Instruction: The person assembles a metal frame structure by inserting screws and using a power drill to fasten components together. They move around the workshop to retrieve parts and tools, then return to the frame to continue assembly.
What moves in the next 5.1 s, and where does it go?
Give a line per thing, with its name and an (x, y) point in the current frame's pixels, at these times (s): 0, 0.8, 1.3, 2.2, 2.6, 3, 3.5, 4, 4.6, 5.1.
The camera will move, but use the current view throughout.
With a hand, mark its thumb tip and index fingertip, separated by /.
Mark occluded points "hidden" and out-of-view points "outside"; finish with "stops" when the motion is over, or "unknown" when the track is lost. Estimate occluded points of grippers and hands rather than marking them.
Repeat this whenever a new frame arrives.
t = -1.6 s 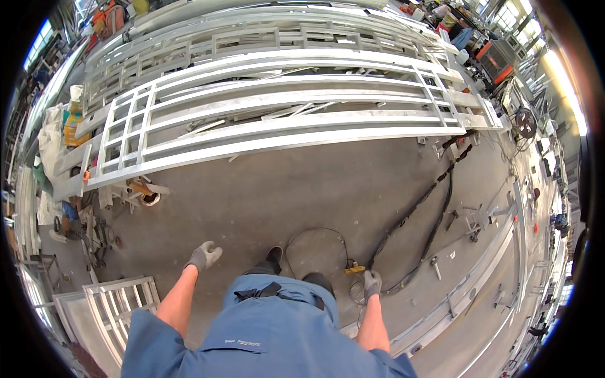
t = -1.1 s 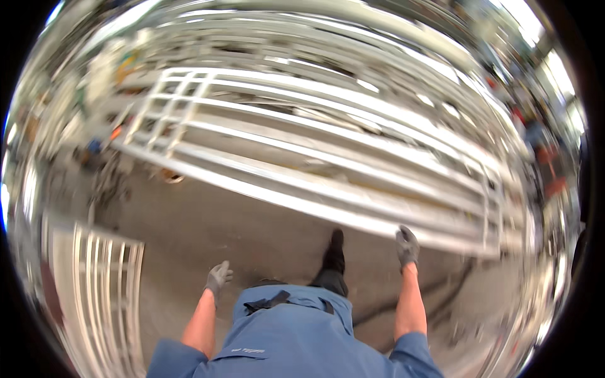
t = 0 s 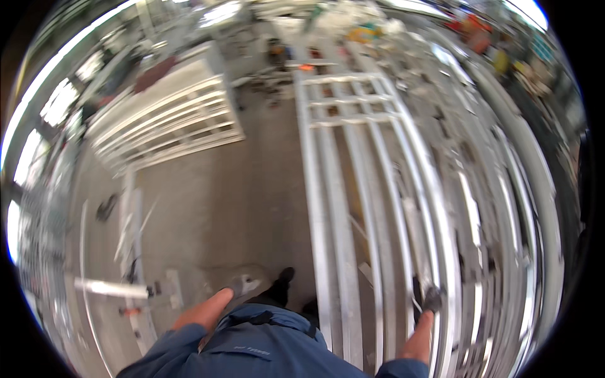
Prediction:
long aluminium railing frame: (378, 255) (398, 240) (388, 264) (236, 188) (161, 158) (173, 100) (171, 83) (137, 100) (126, 116) (116, 127)
left hand: (258, 284)/(250, 282) (297, 280)/(294, 277) (374, 247)/(367, 231) (294, 227)/(328, 237) (180, 184)/(236, 161) (176, 100)/(200, 90) (170, 75)/(183, 79) (140, 94)/(150, 94) (133, 120)/(139, 119) (127, 133)/(133, 134)
right hand: (426, 287)/(438, 285) (442, 285)/(450, 281) (448, 322)/(455, 323) unknown

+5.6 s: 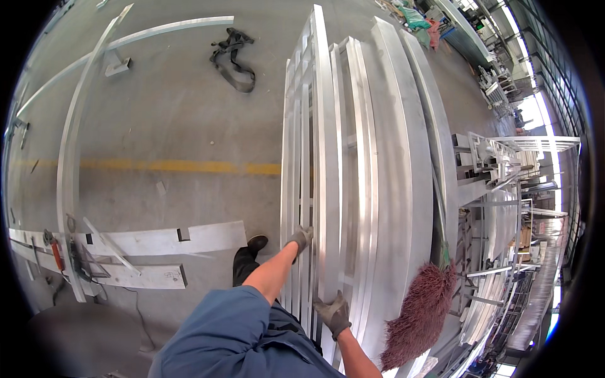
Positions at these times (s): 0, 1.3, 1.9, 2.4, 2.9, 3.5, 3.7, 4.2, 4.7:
long aluminium railing frame: (310, 222) (306, 228) (139, 282) stops
left hand: (314, 228)/(302, 227) (223, 270)/(213, 264) (229, 287)/(219, 281) (206, 332)/(203, 327) outside outside outside outside outside
right hand: (314, 300)/(332, 292) (301, 255)/(308, 249) (299, 285)/(300, 280) (314, 253)/(313, 252) (179, 292)/(182, 290) (114, 326)/(114, 320) (107, 341)/(107, 339) (118, 346)/(120, 340) (106, 274)/(106, 258)

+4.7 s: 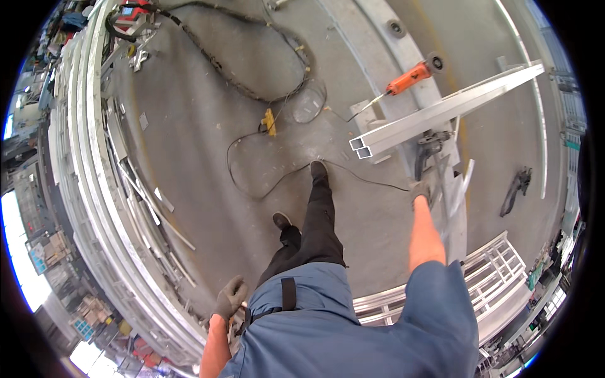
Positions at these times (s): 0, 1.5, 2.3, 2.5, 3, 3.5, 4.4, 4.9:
dark grey corded power drill: (428, 148) (335, 182) (305, 119) (305, 119) (295, 79) (274, 4) (99, 9) (86, 28)
left hand: (243, 286)/(238, 278) (162, 187)/(167, 186) (167, 190)/(172, 191) (165, 190)/(172, 190) (169, 176)/(176, 180) (147, 53)/(153, 59) (85, 3)/(89, 1) (77, 32)/(77, 36)
right hand: (405, 180)/(421, 177) (334, 193)/(337, 195) (305, 132)/(311, 132) (304, 130)/(312, 132) (299, 85)/(304, 89) (271, 5)/(286, 2) (111, 1)/(113, 2) (103, 5)/(102, 9)

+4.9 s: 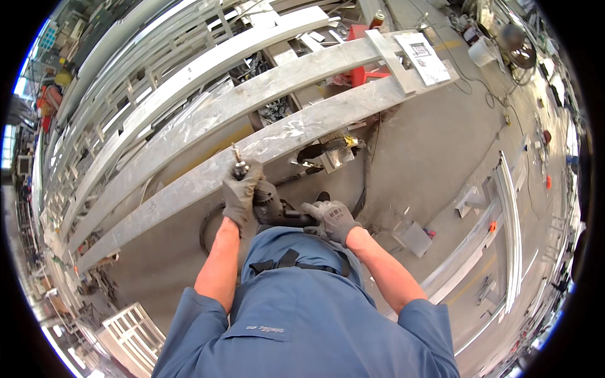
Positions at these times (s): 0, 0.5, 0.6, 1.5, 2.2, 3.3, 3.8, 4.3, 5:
dark grey corded power drill: (265, 200) (189, 158) (197, 155) (217, 161) (217, 158) (217, 168) (217, 171) (218, 171) (222, 174)
small thin metal key tool: hidden hidden hidden hidden (284, 117) (257, 145) (255, 145) (249, 136) (258, 146)
left hand: (261, 167)/(255, 165) (197, 139)/(190, 140) (205, 143)/(200, 143) (235, 153)/(230, 146) (237, 153)/(234, 146) (243, 156)/(239, 149) stops
right hand: (309, 228)/(309, 211) (340, 173)/(342, 168) (336, 162)/(339, 159) (293, 123)/(298, 122) (289, 117)/(291, 119) (263, 148)/(258, 144) (264, 146)/(260, 144) (257, 136)/(260, 138) (260, 147)/(262, 151)

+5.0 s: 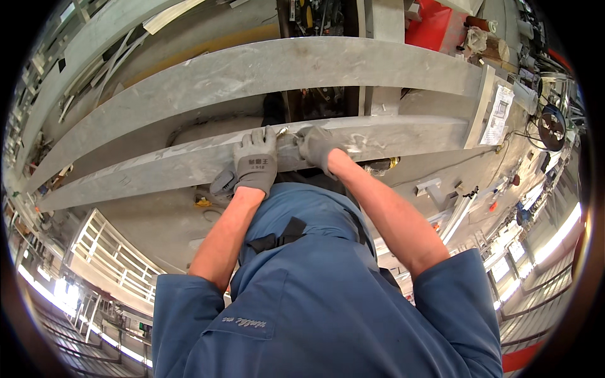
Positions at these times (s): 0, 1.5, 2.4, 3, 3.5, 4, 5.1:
small thin metal key tool: (294, 135) (274, 113) (286, 113) (264, 100) (257, 110) (298, 105) hidden
left hand: (272, 142)/(267, 130) (264, 141)/(257, 128) (267, 142)/(260, 130) (261, 145)/(254, 128) (263, 147)/(256, 129) (265, 145)/(260, 129) (246, 158)/(242, 143)
right hand: (298, 144)/(297, 143) (287, 118)/(289, 119) (288, 119)/(298, 128) (261, 114)/(269, 115) (261, 119)/(265, 123) (302, 115)/(297, 109) (326, 153)/(323, 140)

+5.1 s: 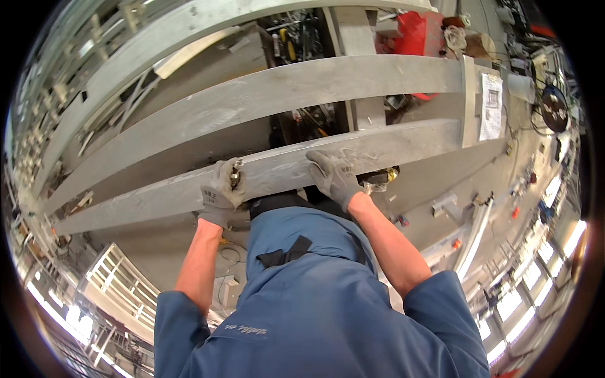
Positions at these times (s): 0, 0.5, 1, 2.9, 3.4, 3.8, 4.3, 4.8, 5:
dark grey corded power drill: (230, 189) (300, 236) (360, 265) (307, 260) (331, 296) (346, 309) (344, 286) (338, 314) (333, 325)
left hand: (243, 176)/(237, 162) (308, 217)/(317, 211) (396, 260)/(395, 245) (327, 250)/(330, 219) (348, 290)/(345, 275) (370, 304)/(365, 299) (365, 291)/(364, 278) (358, 322)/(352, 317) (349, 336)/(344, 330)
right hand: (316, 166)/(312, 155) (344, 235)/(339, 221) (365, 274)/(368, 247) (314, 289)/(323, 267) (326, 322)/(334, 302) (304, 309)/(305, 302) (289, 353)/(292, 351) (204, 364)/(209, 367) (177, 352)/(183, 355)

